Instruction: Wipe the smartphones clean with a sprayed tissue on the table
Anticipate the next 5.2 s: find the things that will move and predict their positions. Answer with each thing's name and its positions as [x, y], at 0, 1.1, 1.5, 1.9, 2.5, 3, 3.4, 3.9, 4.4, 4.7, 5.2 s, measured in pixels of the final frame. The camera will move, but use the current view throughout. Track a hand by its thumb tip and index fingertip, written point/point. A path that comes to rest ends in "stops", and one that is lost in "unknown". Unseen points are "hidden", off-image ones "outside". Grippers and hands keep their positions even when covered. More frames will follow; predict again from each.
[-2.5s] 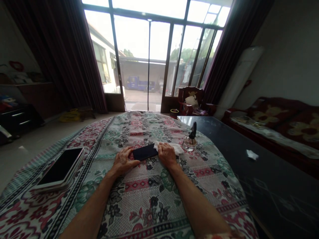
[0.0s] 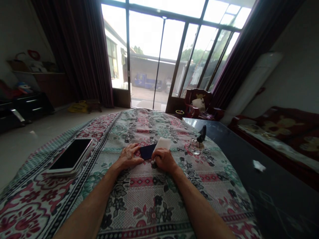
dark blue smartphone: [148, 151] [151, 150] [151, 145] [145, 151] [148, 149] [145, 151] [148, 149] [154, 143] [147, 149] [147, 149] [146, 146]
white tissue: [162, 145] [183, 153] [161, 151] [168, 148] [160, 139] [166, 145] [172, 146] [157, 150] [173, 145] [172, 146] [157, 144]
right hand: [158, 156]/[152, 159] [168, 147]/[163, 145] [144, 155]/[140, 153] [151, 148]/[148, 144] [161, 141]/[157, 138] [152, 146]/[148, 143] [161, 145]/[156, 142] [142, 154]/[139, 156] [160, 144]/[155, 141] [160, 146]/[154, 144] [145, 154]/[138, 153]

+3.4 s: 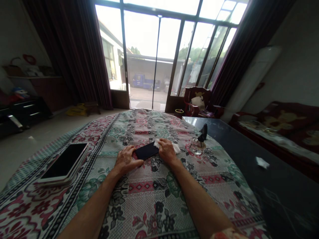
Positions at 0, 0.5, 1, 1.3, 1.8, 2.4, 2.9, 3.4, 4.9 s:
dark blue smartphone: [147, 151] [153, 144] [146, 151] [147, 151] [144, 148] [144, 149] [145, 152] [147, 152] [139, 155]
white tissue: [172, 147] [157, 152] [173, 146] [173, 147] [156, 146] [159, 147] [169, 146] [174, 150] [161, 146]
left hand: [141, 160]/[138, 150] [140, 160]/[138, 150] [142, 160]/[137, 150] [141, 160]/[137, 150] [140, 161]/[138, 149] [140, 163]/[138, 149] [141, 161]/[139, 149] [143, 160]/[140, 150] [135, 162]/[134, 150]
right hand: [161, 146]/[155, 143] [141, 157]/[137, 159] [159, 146]/[154, 143] [159, 147]/[153, 145] [144, 157]/[137, 156] [149, 156]/[142, 160] [156, 150]/[151, 151] [159, 146]/[153, 144] [146, 150]/[141, 152]

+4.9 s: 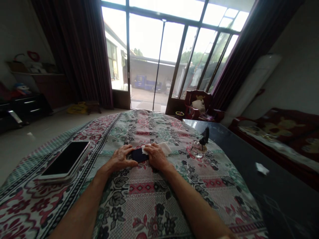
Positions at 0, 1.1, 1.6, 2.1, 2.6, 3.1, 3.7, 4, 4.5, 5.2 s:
dark blue smartphone: [140, 155] [140, 152] [147, 152] [137, 152] [147, 151] [144, 147] [146, 151] [143, 150] [148, 149] [150, 149]
white tissue: [162, 147] [157, 148] [176, 148] [155, 149] [175, 147] [157, 149] [172, 147] [157, 144] [162, 142] [158, 148]
left hand: [136, 163]/[135, 150] [133, 164]/[133, 151] [139, 162]/[135, 149] [140, 161]/[136, 149] [140, 160]/[136, 149] [140, 161]/[136, 149] [139, 160]/[136, 148] [132, 158]/[131, 144] [144, 156]/[140, 143] [148, 157]/[148, 147]
right hand: [147, 151]/[142, 153] [149, 158]/[142, 163] [163, 149]/[156, 147] [140, 157]/[134, 156] [162, 147]/[155, 144] [143, 157]/[138, 156] [161, 147]/[153, 144] [162, 145]/[156, 142] [164, 143]/[159, 141] [163, 149]/[157, 149]

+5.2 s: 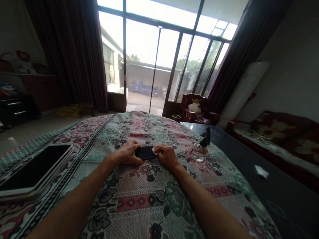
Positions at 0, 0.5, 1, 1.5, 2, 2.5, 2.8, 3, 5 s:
dark blue smartphone: [146, 153] [140, 153] [141, 153] [144, 152] [144, 152] [142, 147] [142, 146] [142, 145] [146, 148]
white tissue: [155, 151] [153, 149] [153, 147] [152, 148] [152, 147] [157, 143] [152, 141] [149, 139] [156, 154]
left hand: [142, 162]/[143, 150] [130, 164]/[136, 150] [132, 163]/[134, 153] [141, 162]/[139, 151] [140, 162]/[140, 150] [135, 156]/[141, 150] unknown
right hand: [160, 152]/[153, 153] [159, 153]/[152, 151] [159, 151]/[153, 151] [159, 151]/[152, 150] [160, 153]/[153, 150] [163, 145]/[158, 142] [159, 145]/[154, 140] [156, 145]/[151, 140] [155, 149]/[151, 143]

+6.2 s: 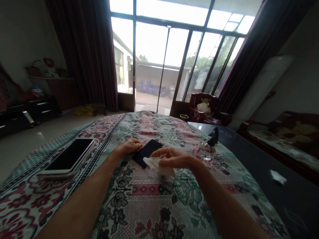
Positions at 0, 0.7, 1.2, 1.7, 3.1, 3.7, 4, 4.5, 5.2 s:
dark blue smartphone: [147, 152] [150, 152] [177, 152] [186, 155] [187, 155] stops
white tissue: [159, 166] [160, 185] stops
white smartphone: [70, 155] [70, 155] [70, 155] [70, 155] [70, 155] [70, 155] [74, 153] [74, 153] [95, 151]
right hand: [162, 163]/[152, 159] [155, 156]/[153, 153] [186, 155]/[182, 151] [200, 159]/[196, 154] [198, 159]/[195, 153] [111, 146]/[105, 140] [91, 138]/[87, 136] [89, 136]/[86, 136] [115, 132]/[112, 135]

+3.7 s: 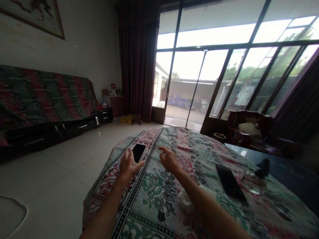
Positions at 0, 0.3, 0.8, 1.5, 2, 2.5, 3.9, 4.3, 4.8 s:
white tissue: [197, 199] [197, 199] [197, 199] [197, 199] [197, 199] [197, 199] [185, 169] [183, 161] [185, 176]
white smartphone: [138, 153] [137, 153] [137, 153] [151, 156] [183, 173] [190, 174] [187, 176] [189, 177] [188, 171]
left hand: [142, 160]/[133, 152] [139, 161]/[132, 153] [139, 161]/[130, 154] [150, 165]/[145, 153] [182, 185]/[176, 169] [194, 191]/[184, 169] [184, 185]/[182, 181] stops
right hand: [163, 154]/[158, 149] [147, 146]/[143, 143] [144, 144]/[141, 143] [163, 144]/[159, 145] [194, 162]/[189, 162] [206, 194]/[202, 189] [186, 167]/[185, 172] [183, 160]/[182, 165] [187, 176]/[185, 179]

